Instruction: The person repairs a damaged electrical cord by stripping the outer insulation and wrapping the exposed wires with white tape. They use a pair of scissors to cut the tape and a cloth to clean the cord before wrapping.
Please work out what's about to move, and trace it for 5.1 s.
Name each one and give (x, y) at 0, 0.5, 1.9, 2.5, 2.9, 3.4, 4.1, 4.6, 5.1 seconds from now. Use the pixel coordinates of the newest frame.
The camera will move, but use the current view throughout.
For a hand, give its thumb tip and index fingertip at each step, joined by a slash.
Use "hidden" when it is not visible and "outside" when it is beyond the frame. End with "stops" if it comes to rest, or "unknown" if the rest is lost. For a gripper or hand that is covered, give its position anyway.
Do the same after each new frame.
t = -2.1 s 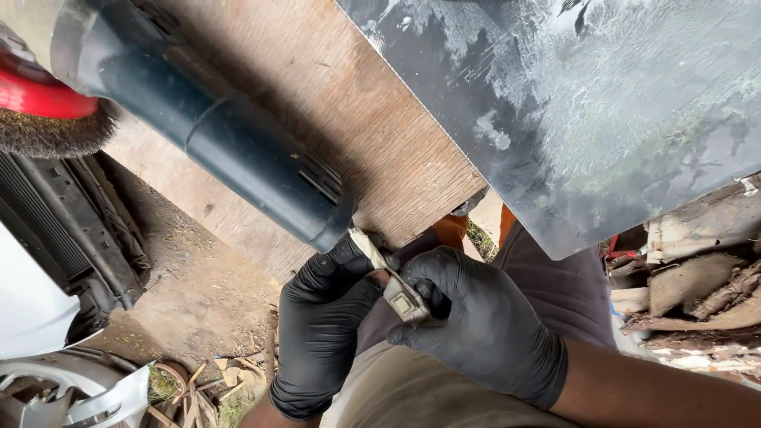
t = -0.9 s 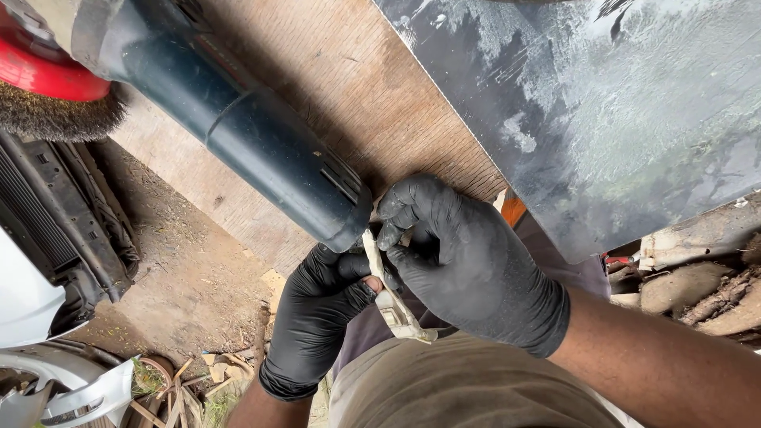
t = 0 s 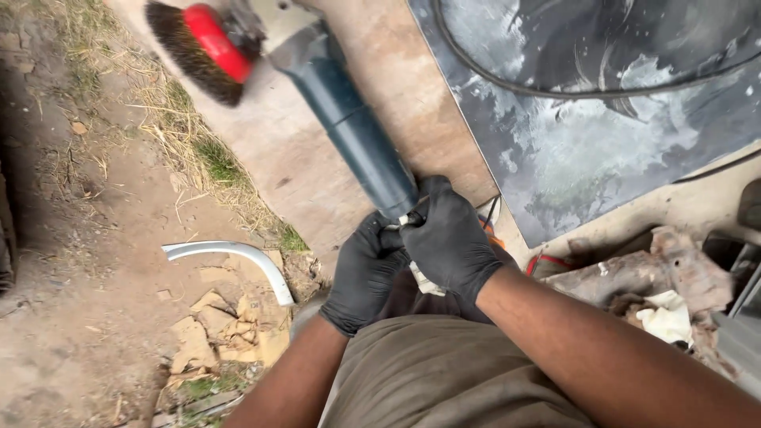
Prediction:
white taped inline cord switch: (424, 278) (417, 275) (406, 301) (405, 278) (414, 278) (419, 276) (388, 282) (390, 281) (396, 281)
left hand: (422, 250)/(412, 220) (423, 245)/(411, 223) (402, 253)/(399, 230) (410, 249)/(407, 224) (415, 249)/(410, 219) (416, 246)/(410, 217) (403, 249)/(402, 222) (402, 251)/(401, 223) (407, 253)/(406, 227)
right hand: (408, 214)/(417, 202) (415, 222)/(419, 188) (399, 276)/(386, 264) (428, 216)/(438, 197) (418, 219)/(423, 196) (409, 214)/(426, 190) (423, 249)/(417, 235) (421, 225)/(418, 223) (405, 217)/(415, 216)

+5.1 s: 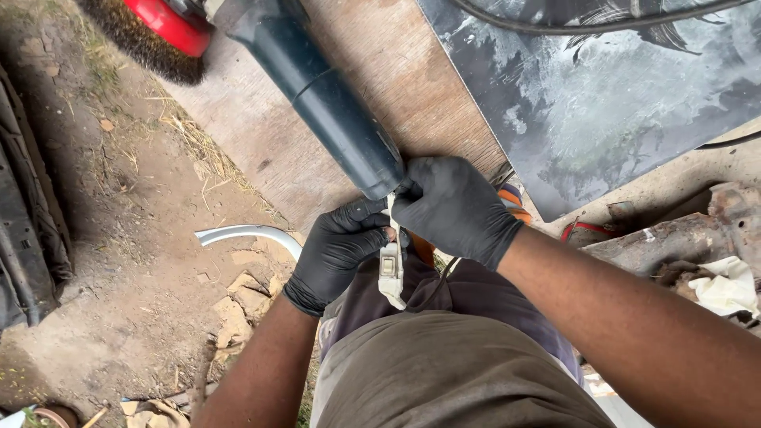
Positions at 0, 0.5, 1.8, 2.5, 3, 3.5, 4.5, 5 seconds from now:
white taped inline cord switch: (390, 265) (395, 263) (386, 271) (378, 265) (378, 264) (374, 263) stops
left hand: (400, 234)/(398, 206) (402, 231)/(398, 201) (391, 241)/(393, 206) (400, 231)/(396, 198) (398, 231)/(394, 201) (397, 225)/(395, 196) (396, 226)/(393, 201) (384, 231)/(396, 199)
right hand: (392, 195)/(403, 193) (396, 196)/(397, 193) outside (424, 239)/(432, 223) (422, 239)/(431, 230) (413, 236)/(425, 229) (414, 237)/(423, 205) (420, 252)/(437, 208)

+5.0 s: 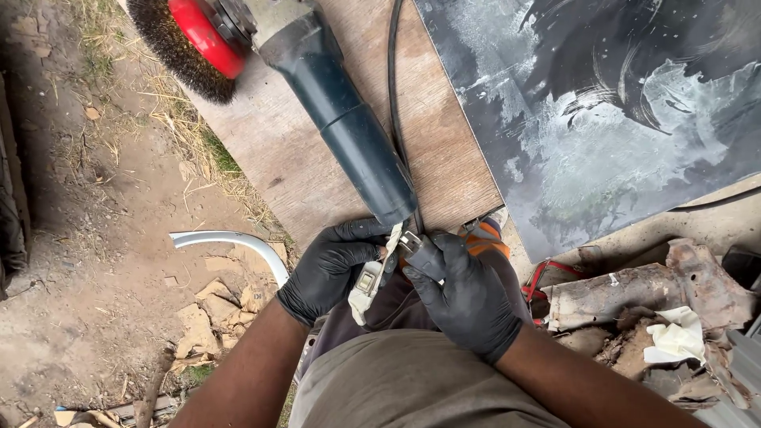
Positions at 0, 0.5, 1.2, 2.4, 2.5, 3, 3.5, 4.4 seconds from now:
black power cord with plug: (427, 258) (427, 256) (435, 260) (416, 272) (440, 257) (437, 243) stops
left hand: (386, 255)/(399, 226) (404, 252)/(403, 227) (400, 248)/(399, 226) (399, 246)/(401, 226) stops
right hand: (416, 277)/(436, 237) (416, 266)/(434, 234) (420, 260)/(445, 259) (398, 285)/(410, 254) (423, 277)/(433, 250) (415, 243)/(427, 217) (414, 248)/(422, 223) (413, 243)/(425, 224)

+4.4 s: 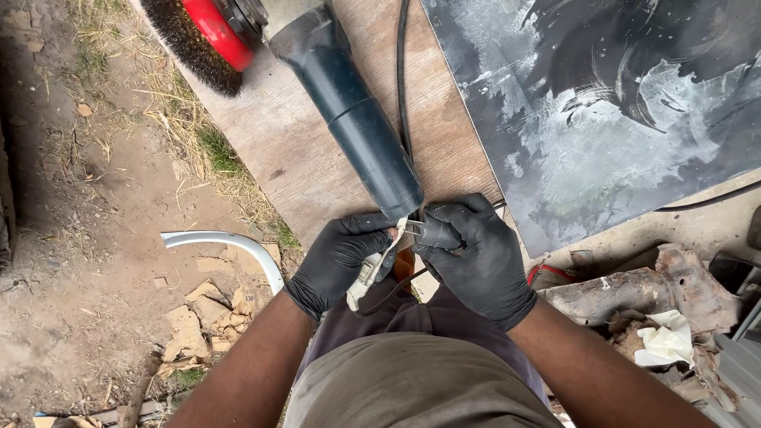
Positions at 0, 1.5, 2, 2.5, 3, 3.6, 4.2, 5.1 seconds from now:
white taped inline cord switch: (367, 272) (367, 272) (376, 273) (373, 271) (373, 271) (373, 291) (367, 274) (378, 268)
black power cord with plug: (440, 233) (431, 242) (436, 234) (455, 231) (432, 244) (404, 270) (604, 76) (604, 76)
right hand: (415, 236)/(427, 216) (416, 254)/(428, 222) (416, 239)/(425, 217) (436, 245)/(444, 221) (421, 247)/(431, 223) (386, 288)/(387, 259) (489, 185)/(495, 160) (403, 245)/(405, 232)

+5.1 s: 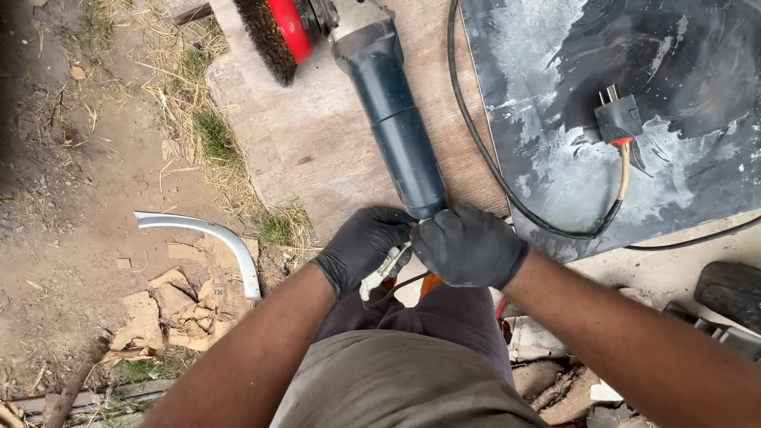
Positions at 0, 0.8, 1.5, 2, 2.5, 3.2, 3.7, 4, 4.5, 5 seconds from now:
black power cord with plug: (618, 119) (618, 119) (618, 116) (451, 260) (448, 260) (438, 258) stops
left hand: (415, 228)/(418, 228) (415, 228)/(417, 230) (417, 247)/(423, 215) (409, 244)/(414, 228) (411, 242)/(414, 228) stops
right hand: (420, 243)/(423, 231) (419, 252)/(401, 234) (591, 120)/(629, 76) (425, 267)/(433, 237) (414, 264)/(426, 240) (423, 259)/(431, 240) (429, 256)/(436, 236) (428, 256)/(434, 237) (423, 259)/(437, 243) (425, 252)/(433, 234)

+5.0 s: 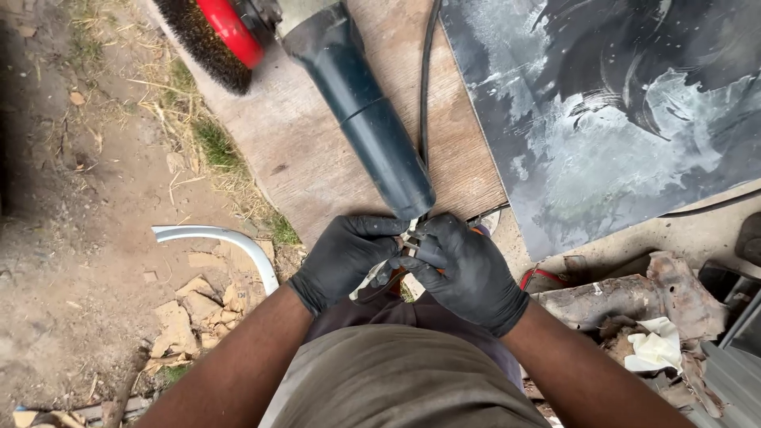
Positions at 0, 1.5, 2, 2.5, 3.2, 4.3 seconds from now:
white taped inline cord switch: (370, 277) (386, 273) hidden hidden hidden (398, 291)
black power cord with plug: (433, 252) (497, 203) (626, 32) stops
left hand: (400, 237)/(408, 224) (405, 236)/(409, 217) (417, 232)/(408, 235) (405, 231)/(403, 229) (408, 232)/(404, 223) (390, 253)/(396, 253)
right hand: (416, 254)/(422, 235) (482, 250)/(487, 214) (689, 134)/(743, 90) (720, 305)/(720, 262) (717, 304)/(707, 276) (590, 322)/(582, 298)

